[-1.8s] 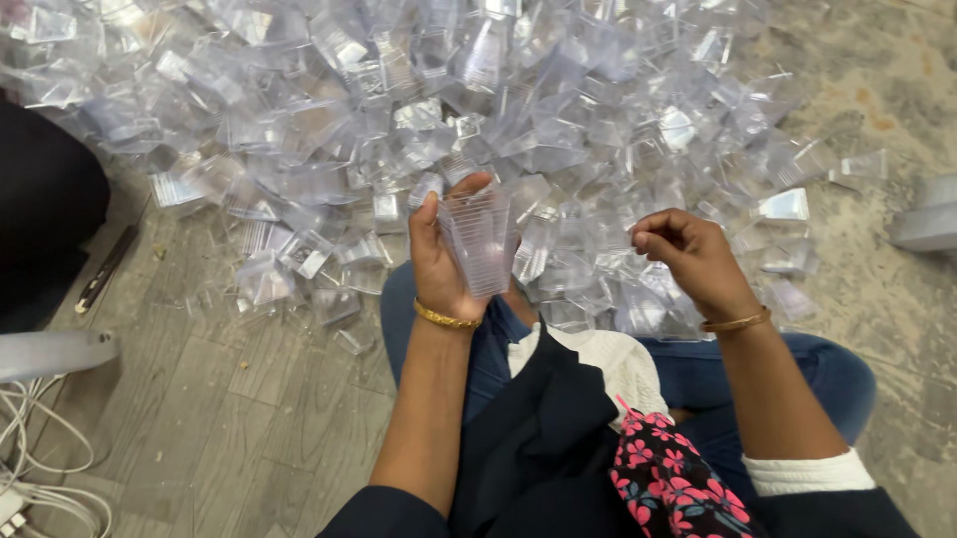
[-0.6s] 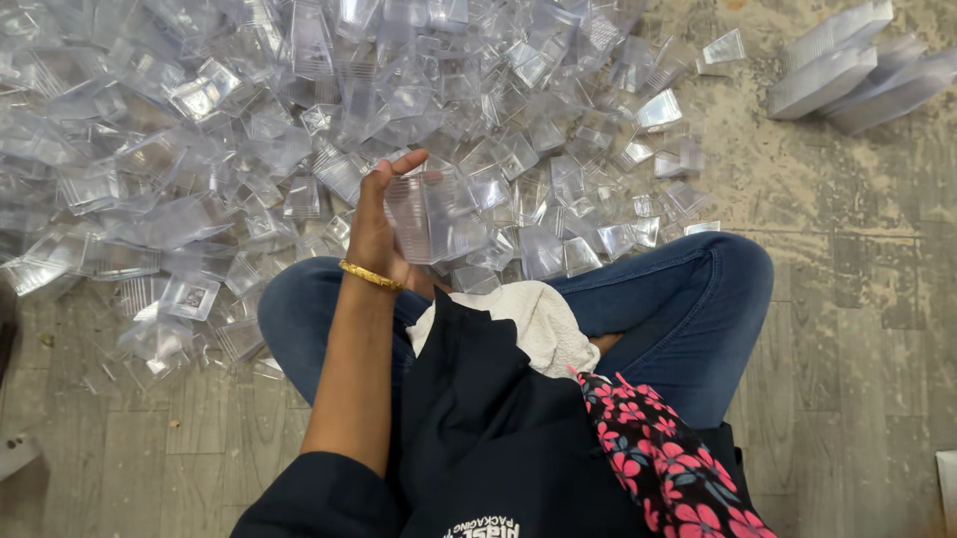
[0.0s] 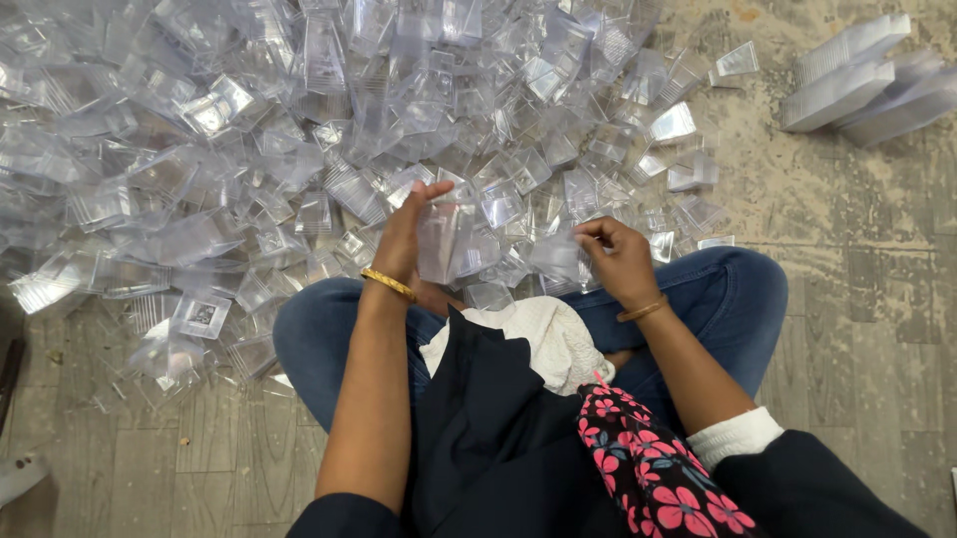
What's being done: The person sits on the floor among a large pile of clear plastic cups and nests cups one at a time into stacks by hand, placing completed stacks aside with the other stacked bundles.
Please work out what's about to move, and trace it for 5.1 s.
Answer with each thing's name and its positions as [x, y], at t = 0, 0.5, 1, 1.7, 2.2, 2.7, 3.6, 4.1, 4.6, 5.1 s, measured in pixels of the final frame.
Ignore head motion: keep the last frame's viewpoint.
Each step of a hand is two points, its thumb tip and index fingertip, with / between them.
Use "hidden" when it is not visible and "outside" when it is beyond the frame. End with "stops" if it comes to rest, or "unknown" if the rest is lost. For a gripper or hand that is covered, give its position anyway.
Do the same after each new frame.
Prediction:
stack of clear plastic cups: [444, 236] [491, 289] [435, 242] [467, 250] [476, 275] [463, 250] [484, 246] [488, 252] [471, 230] [445, 222]
left hand: [417, 185]/[449, 187] [507, 250]/[511, 204] [426, 181]/[434, 187] [463, 199]/[473, 198] [491, 230]/[488, 224] [460, 203]/[467, 202] [477, 202]/[487, 190] [481, 203]/[501, 186] [434, 176]/[435, 140] [376, 182]/[422, 155]
right hand: [582, 237]/[579, 232] [514, 253]/[503, 238] [533, 222]/[531, 220] [561, 277]/[563, 233] [548, 258]/[543, 215] [524, 200]/[526, 194] [568, 223]/[570, 209] [555, 220]/[548, 215] [485, 284]/[500, 227] [462, 305]/[477, 246]

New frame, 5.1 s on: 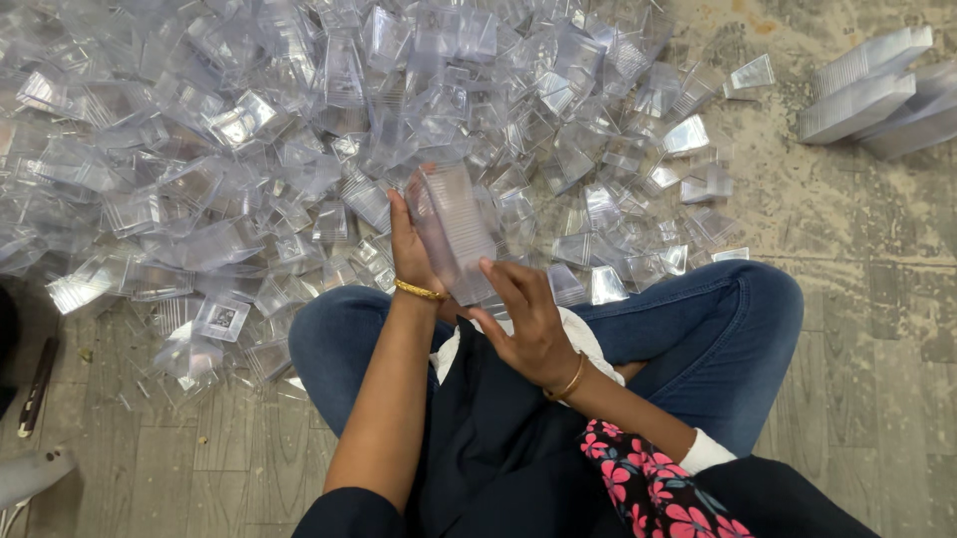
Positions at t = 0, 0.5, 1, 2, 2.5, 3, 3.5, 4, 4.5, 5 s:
stack of clear plastic cups: [456, 232] [492, 259] [816, 176] [873, 151] stops
stack of clear plastic cups: hidden hidden hidden [447, 192] [438, 202] [473, 206] [487, 214] [486, 218] [489, 187] [550, 175]
clear plastic cup: hidden hidden hidden hidden [517, 236] [544, 233] [559, 253] [585, 243] [578, 235] hidden
left hand: [391, 191]/[436, 165] [455, 196]/[503, 188] [428, 199]/[445, 195] [473, 204]/[458, 168] [454, 189]/[434, 174] [479, 187]/[481, 174] [472, 180]/[499, 176] [478, 185]/[500, 182] [510, 193]/[494, 162] [601, 158]/[571, 96]
right hand: [473, 313]/[488, 256] [477, 344]/[487, 247] [841, 184]/[824, 169] [654, 215]/[655, 199] [519, 240]/[519, 214] [523, 265]/[548, 201] [532, 276]/[550, 218] [575, 249]/[574, 218] [611, 236]/[604, 190] [596, 187]/[566, 145]

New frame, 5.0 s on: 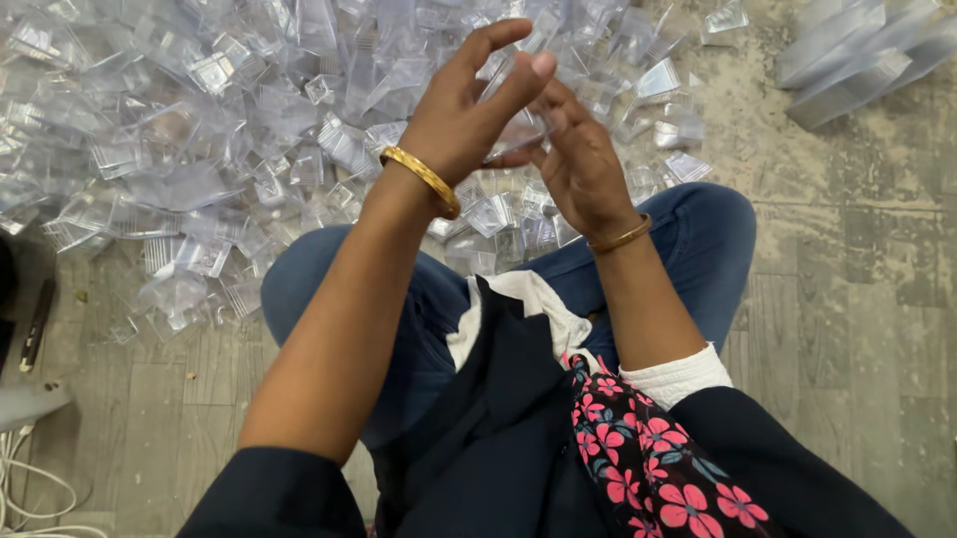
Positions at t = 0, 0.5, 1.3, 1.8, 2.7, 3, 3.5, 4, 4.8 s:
stack of clear plastic cups: [513, 108] [459, 120] [502, 168] [486, 149] [475, 153] [509, 188] [466, 150] [500, 197] [483, 210]
left hand: [549, 74]/[528, 23] [498, 110]/[466, 95] [515, 140]/[503, 127] [504, 127]/[480, 134] [478, 142]/[478, 121] [516, 153]/[529, 157] [467, 98]/[463, 123] [516, 175]/[524, 139] [510, 191]/[522, 171]
right hand: [560, 121]/[533, 84] [509, 176]/[509, 164] [560, 147]/[557, 137] [548, 221]/[564, 214] [543, 155]/[542, 142] [561, 181]/[559, 169] [553, 139]/[551, 130] [544, 165]/[538, 162] [554, 195]/[556, 185]

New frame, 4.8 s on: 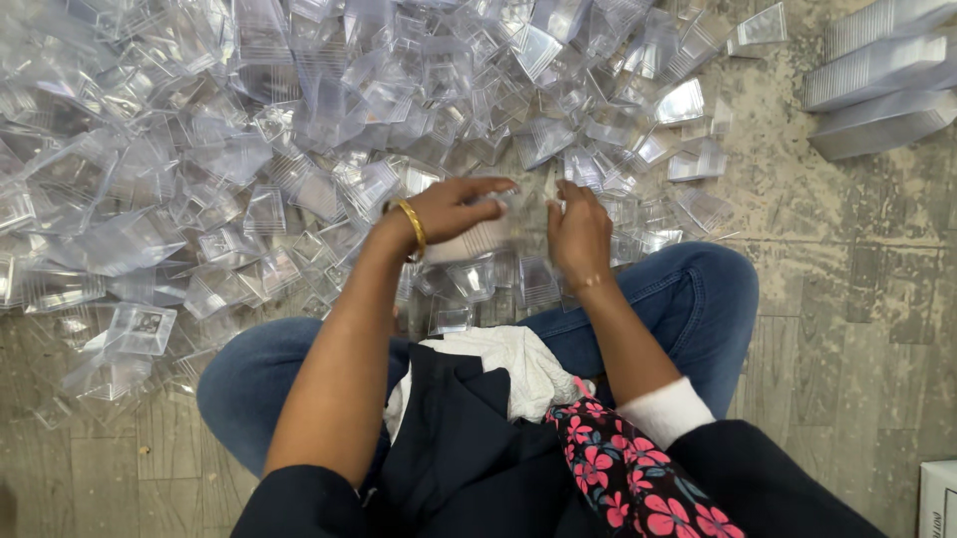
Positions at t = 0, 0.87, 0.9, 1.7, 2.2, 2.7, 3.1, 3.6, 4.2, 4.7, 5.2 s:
stack of clear plastic cups: [471, 232] [473, 188] [474, 186] [471, 233] [474, 190] [497, 244] [527, 241] [517, 221] [500, 178] [482, 192] [484, 185]
short stack of clear plastic cups: [695, 161] [695, 161] [695, 161] [695, 161] [683, 163] [611, 190] [588, 213] hidden hidden hidden hidden
left hand: [502, 214]/[514, 185] [475, 147]/[483, 148] [475, 148]/[482, 146] [504, 207]/[501, 180] [473, 146]/[483, 138] [520, 195]/[536, 193] [536, 211]/[555, 206] [523, 175]/[541, 150] [468, 128]/[474, 86] [452, 129]/[513, 129] [442, 127]/[480, 93]
right hand: [547, 208]/[549, 195] [587, 176]/[586, 162] [589, 175]/[588, 162] [574, 197]/[568, 185] [690, 153]/[706, 143] [630, 189]/[635, 178] [598, 209]/[609, 177] [603, 190]/[599, 169] [510, 252]/[526, 201] [489, 292]/[553, 158] [494, 277]/[534, 180]

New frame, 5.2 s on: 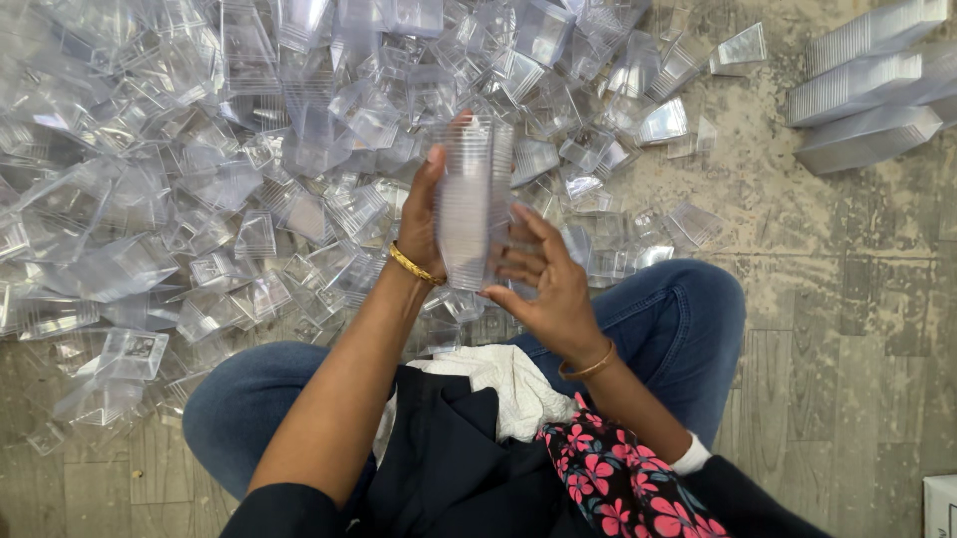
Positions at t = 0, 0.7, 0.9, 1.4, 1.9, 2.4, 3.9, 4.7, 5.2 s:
stack of clear plastic cups: [473, 205] [473, 187] [477, 189] [479, 192] [465, 167] [527, 225] [456, 196] [515, 272] [803, 189]
left hand: [429, 150]/[467, 115] [490, 190]/[441, 100] [492, 193]/[447, 103] [495, 200]/[455, 113] [482, 190]/[445, 105] [535, 269]/[505, 129] [401, 138]/[438, 113] [479, 175]/[513, 171] [466, 191]/[472, 171]
right hand: [484, 296]/[522, 199] [506, 275]/[533, 199] [504, 274]/[537, 190] [504, 270]/[533, 192] [536, 277]/[563, 206] [612, 202]/[587, 165] [952, 317]/outside [568, 222]/[542, 178] [770, 193]/[796, 189]

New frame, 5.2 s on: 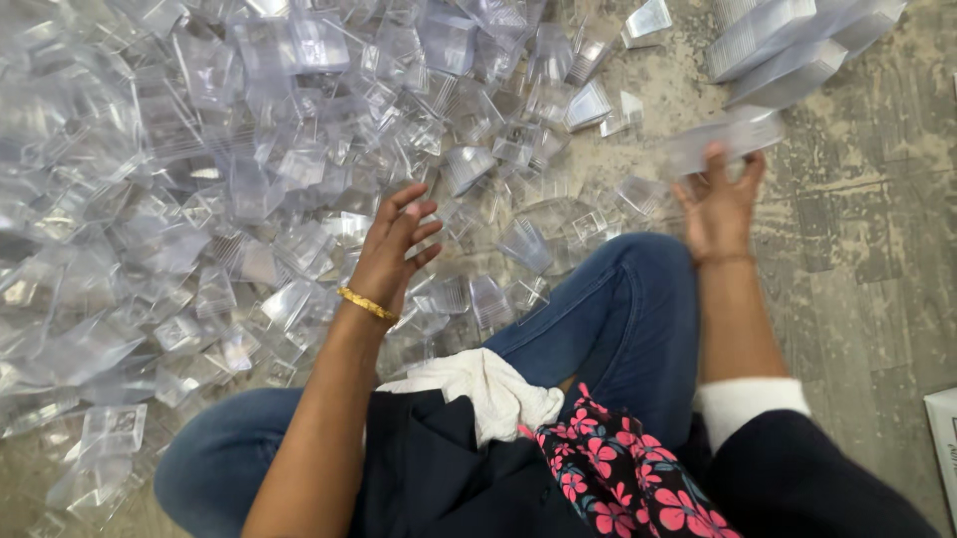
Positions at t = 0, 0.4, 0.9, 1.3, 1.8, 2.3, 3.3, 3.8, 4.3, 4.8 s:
stack of clear plastic cups: [724, 142] [769, 72] [765, 79] stops
stack of clear plastic cups: hidden hidden hidden hidden [443, 156] [428, 154] [379, 167] [445, 218] [420, 201] [430, 198]
short stack of clear plastic cups: hidden hidden hidden hidden hidden hidden hidden hidden [488, 264] [529, 271]
left hand: [415, 208]/[421, 187] [427, 278]/[419, 266] [360, 342]/[307, 289] [406, 282]/[366, 223] [461, 174]/[433, 117] [458, 157]/[425, 107] [361, 152]/[360, 137] [453, 193]/[443, 171] [408, 162]/[423, 161] [429, 153]/[436, 162]
right hand: [713, 151]/[740, 141] [741, 83]/[772, 89] [575, 206]/[602, 149] [522, 202]/[527, 140] [555, 230]/[571, 167] [552, 306]/[571, 229] [479, 233]/[474, 218] [499, 174]/[495, 167] [520, 268]/[504, 247] [555, 253]/[551, 248]

